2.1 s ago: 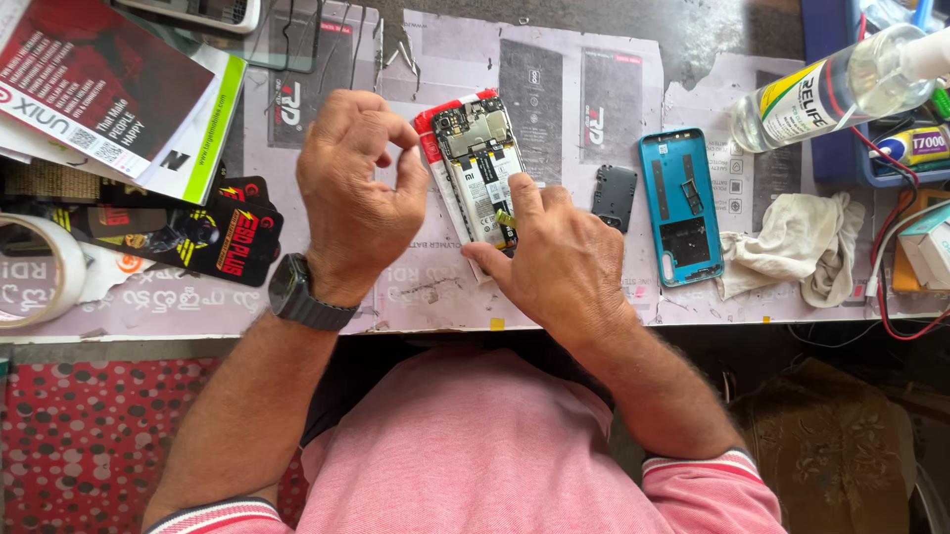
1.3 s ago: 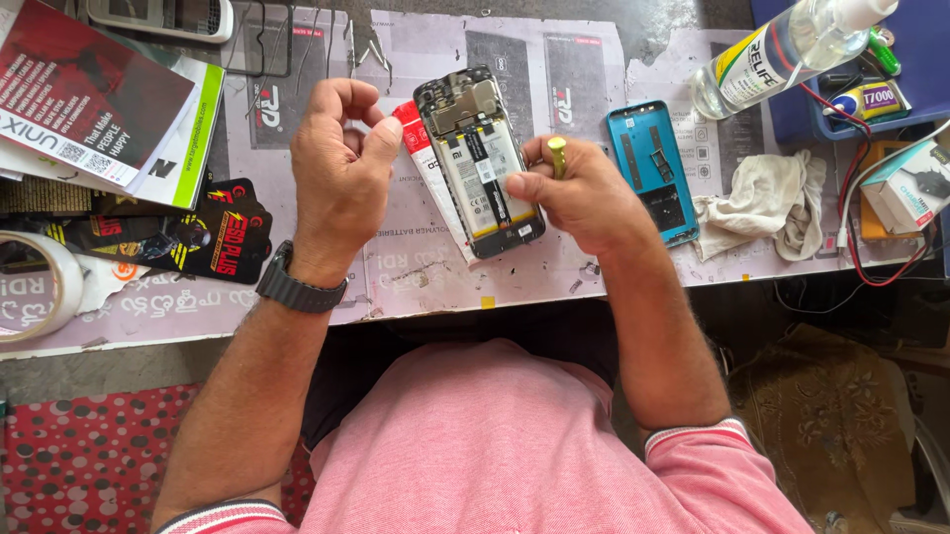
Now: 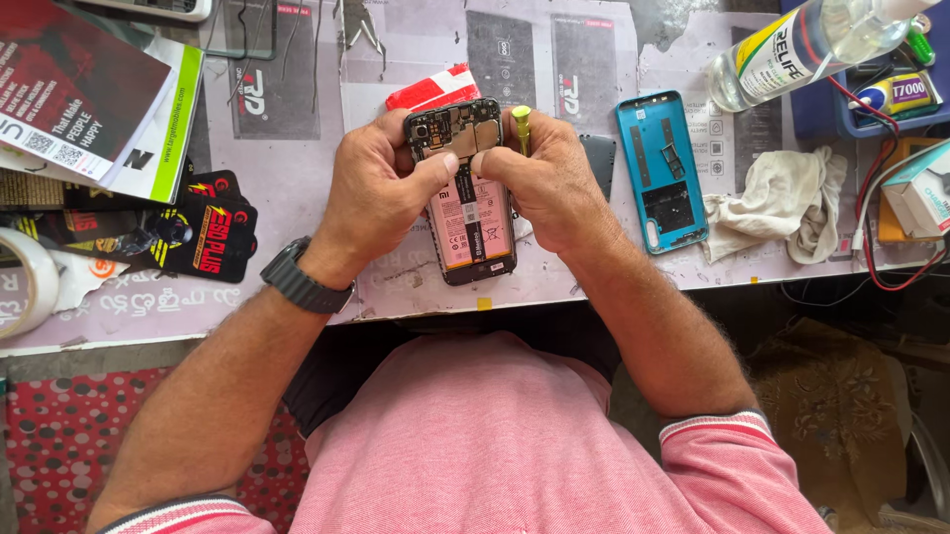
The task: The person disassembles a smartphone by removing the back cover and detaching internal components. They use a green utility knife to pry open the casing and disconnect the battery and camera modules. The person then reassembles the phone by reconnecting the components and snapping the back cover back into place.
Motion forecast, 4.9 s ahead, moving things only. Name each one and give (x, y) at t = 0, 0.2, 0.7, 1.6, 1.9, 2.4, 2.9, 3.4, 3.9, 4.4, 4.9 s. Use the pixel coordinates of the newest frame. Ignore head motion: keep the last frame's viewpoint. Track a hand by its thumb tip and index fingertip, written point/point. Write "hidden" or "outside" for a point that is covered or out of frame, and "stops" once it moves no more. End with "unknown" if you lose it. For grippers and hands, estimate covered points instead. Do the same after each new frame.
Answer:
opened smartphone with exposed battery: (463, 193) (458, 197) (462, 194) (470, 196) (470, 209) (474, 212) (467, 200) (463, 205) (463, 197) stops
small green screwdriver: (522, 131) (512, 137) (536, 140) (554, 154) (549, 141) (569, 158) (644, 217) (664, 245) stops
SIM card tray: (672, 162) (672, 162) (672, 162) (672, 162) (672, 162) (672, 162) (672, 162) (681, 166) (643, 206) (597, 252) (597, 252)
left hand: (451, 161)/(456, 129) (444, 162)/(449, 136) (451, 162)/(457, 130) (453, 172)/(460, 135) (459, 184)/(467, 145) (451, 153)/(458, 152) (451, 153)/(441, 105) (447, 159)/(428, 108) (446, 153)/(425, 100) (451, 165)/(424, 102) (454, 162)/(426, 101)
right hand: (480, 161)/(473, 146) (471, 167)/(463, 148) (488, 162)/(474, 153) (519, 179)/(502, 163) (508, 149)/(501, 154) (538, 171)/(537, 158) (606, 227)/(619, 213) (673, 168)/(685, 152) (639, 204)/(647, 190) (595, 207)/(597, 137) (596, 206)/(594, 122)

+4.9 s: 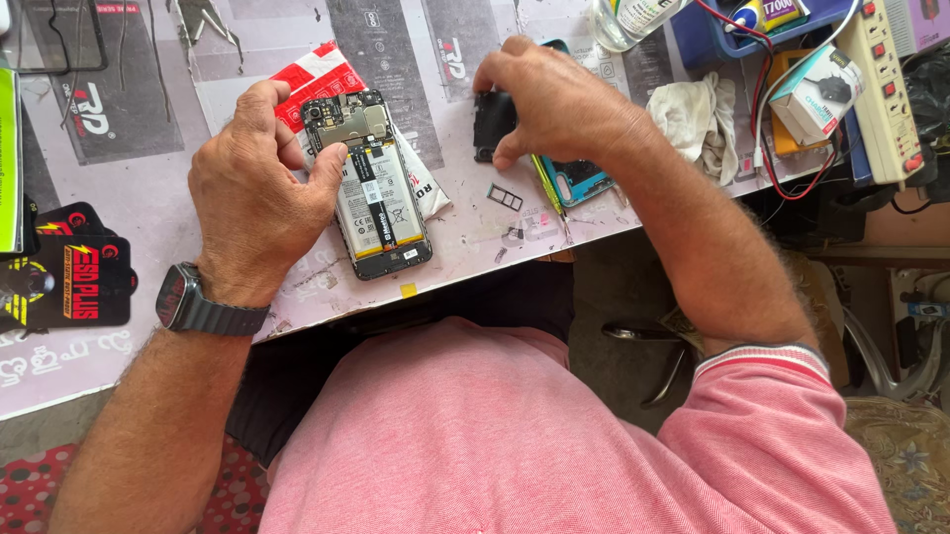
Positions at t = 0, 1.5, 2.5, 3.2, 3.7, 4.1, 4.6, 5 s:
opened smartphone with exposed battery: (367, 184) (377, 202) (382, 204) (378, 206) (388, 203) (382, 200) (375, 191) (380, 180)
black plastic motherboard cover: (496, 126) (363, 137) (361, 142) (362, 142) (370, 141) (364, 138) (359, 132) (367, 124)
left hand: (341, 149)/(291, 88) (315, 176)/(306, 126) (320, 187)/(309, 120) (388, 307)/(358, 236) (385, 293)/(341, 222) (334, 143)/(333, 130) (332, 142)/(334, 124) (325, 151)/(343, 117)
right hand: (499, 167)/(478, 84) (385, 120)/(378, 99) (387, 129)/(380, 109) (383, 147)/(380, 116) (387, 140)/(384, 104) (385, 135)/(380, 85) (388, 142)/(379, 125) (401, 131)/(392, 117)

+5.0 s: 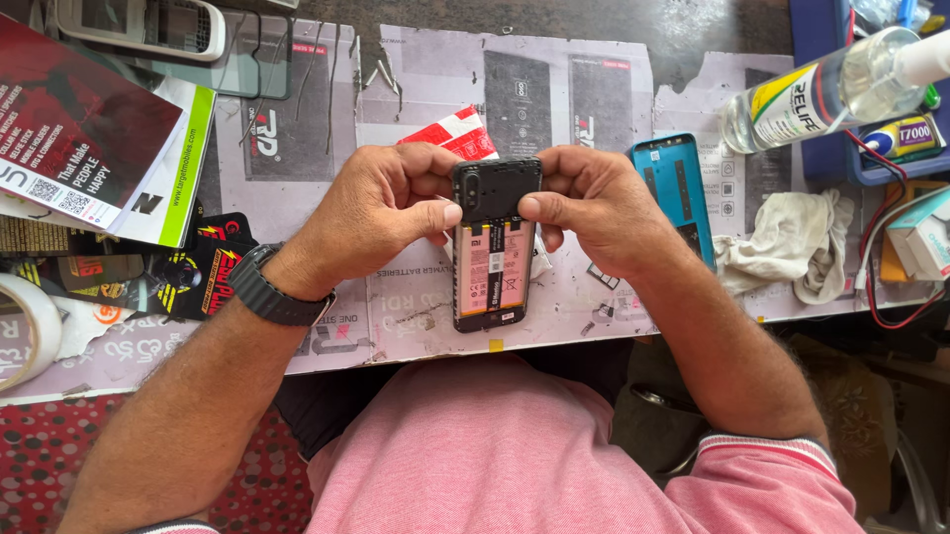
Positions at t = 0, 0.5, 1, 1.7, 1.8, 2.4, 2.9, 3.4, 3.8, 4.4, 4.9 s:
opened smartphone with exposed battery: (494, 245) (493, 240) (492, 241) (506, 232) (507, 233) (495, 232) (502, 237) (487, 226) (489, 227) stops
black plastic motherboard cover: (496, 190) (498, 189) (493, 189) (502, 178) (504, 178) (489, 175) (489, 176) (467, 162) (470, 164) (469, 166) (475, 171)
left hand: (456, 213)/(477, 181) (460, 183)/(472, 186) (457, 180)/(466, 185) (463, 179)/(488, 178) (462, 179)/(487, 178) (461, 188)/(477, 163) (486, 217)/(471, 152) (461, 197)/(447, 137) (463, 202)/(450, 141) (468, 206)/(456, 143) (470, 209)/(466, 148)
right hand: (526, 203)/(517, 184) (525, 206)/(517, 180) (520, 202)/(510, 179) (532, 183)/(515, 158) (533, 183)/(517, 158) (519, 207)/(511, 133) (520, 201)/(511, 138) (515, 150)/(498, 118) (510, 161)/(496, 128) (504, 178)/(493, 127) (507, 164)/(499, 136)

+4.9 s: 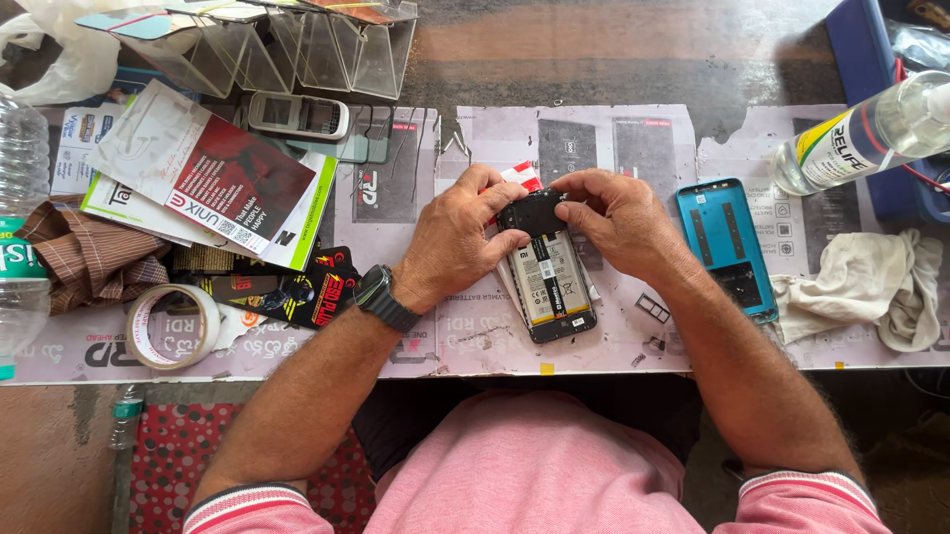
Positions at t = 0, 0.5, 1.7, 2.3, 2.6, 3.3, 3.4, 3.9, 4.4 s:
opened smartphone with exposed battery: (545, 267) (548, 270) (554, 269) (555, 271) (558, 271) (567, 270) (566, 267) stops
black plastic motherboard cover: (533, 215) (537, 221) (541, 221) (543, 221) (545, 221) (564, 223) stops
left hand: (527, 244)/(525, 194) (521, 271)/(513, 193) (515, 250)/(512, 209) (513, 226)/(515, 212) (522, 245)/(519, 210) (515, 218)/(527, 205) (519, 225)/(539, 223) (538, 234)/(539, 227) (538, 224)/(544, 219)
right hand: (560, 210)/(554, 189) (566, 214)/(561, 192) (568, 211)/(566, 190) (566, 216)/(564, 195) (568, 218)/(566, 194) (582, 222)/(582, 195) (584, 222)/(584, 195) (568, 222)/(559, 200) (555, 224)/(555, 208)

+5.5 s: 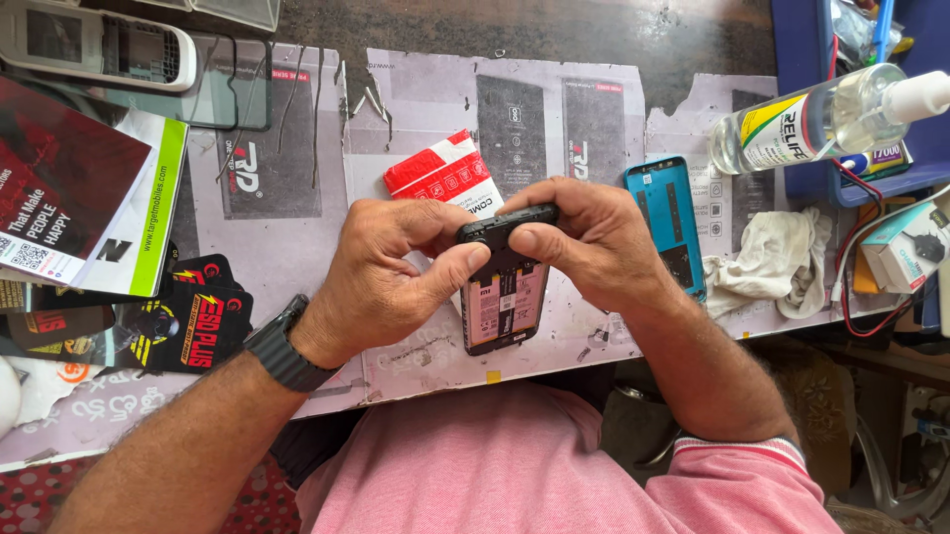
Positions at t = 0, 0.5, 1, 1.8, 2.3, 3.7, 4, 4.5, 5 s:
opened smartphone with exposed battery: (505, 282) (511, 274) (512, 267) (505, 262) (505, 264) (497, 260) (494, 269) stops
black plastic motherboard cover: (508, 237) (512, 229) (512, 210) (502, 209) (503, 213) (496, 207) (496, 212) (505, 214) (510, 214)
left hand: (479, 252)/(482, 240) (476, 254)/(489, 228) (475, 253)/(498, 211) (469, 232)/(485, 209) (476, 228)/(487, 214) (486, 253)/(491, 215) (483, 250)/(496, 207) (484, 247)/(494, 213) (472, 260)/(491, 215)
right hand: (521, 239)/(503, 215) (532, 226)/(517, 212) (537, 194)/(517, 186) (517, 197)/(497, 176) (506, 213)/(492, 179) (510, 220)/(504, 161) (510, 242)/(510, 173) (525, 212)/(524, 182) (543, 203)/(538, 195)

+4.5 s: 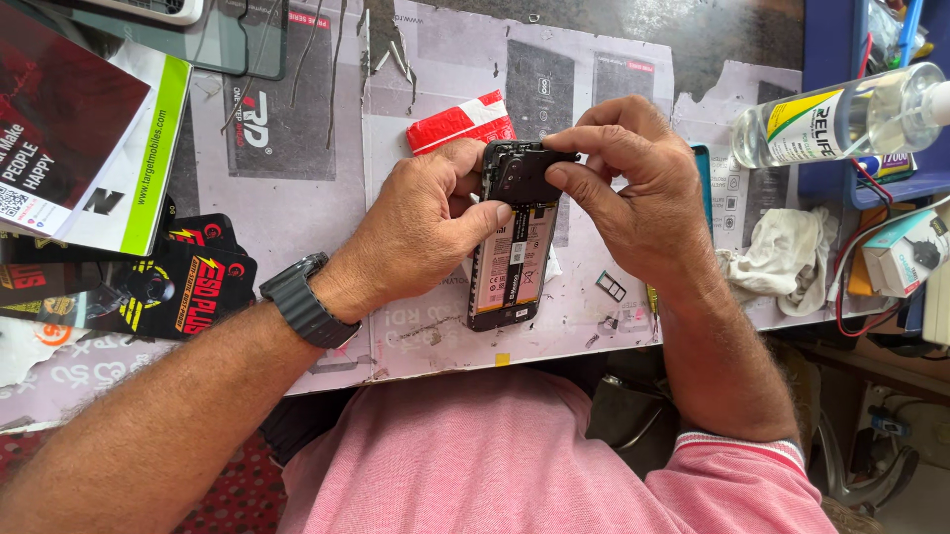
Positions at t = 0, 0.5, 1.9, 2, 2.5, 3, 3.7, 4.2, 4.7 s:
opened smartphone with exposed battery: (514, 237) (510, 242) (491, 240) (491, 242) (488, 245) (488, 246) (484, 254) stops
black plastic motherboard cover: (531, 175) (535, 177) (549, 235) stops
left hand: (505, 211)/(517, 175) (490, 224)/(514, 178) (462, 178)/(478, 189) (465, 178)/(471, 191) (454, 185)/(469, 197) (458, 190)/(458, 201) (458, 196)/(458, 207) stops
right hand: (548, 177)/(551, 143) (569, 168)/(563, 159) (484, 183)/(486, 156) (481, 185)/(482, 160) (484, 208)/(475, 161) (483, 212)/(475, 165) (487, 183)/(477, 172) (490, 189)/(477, 170) (493, 201)/(484, 184)

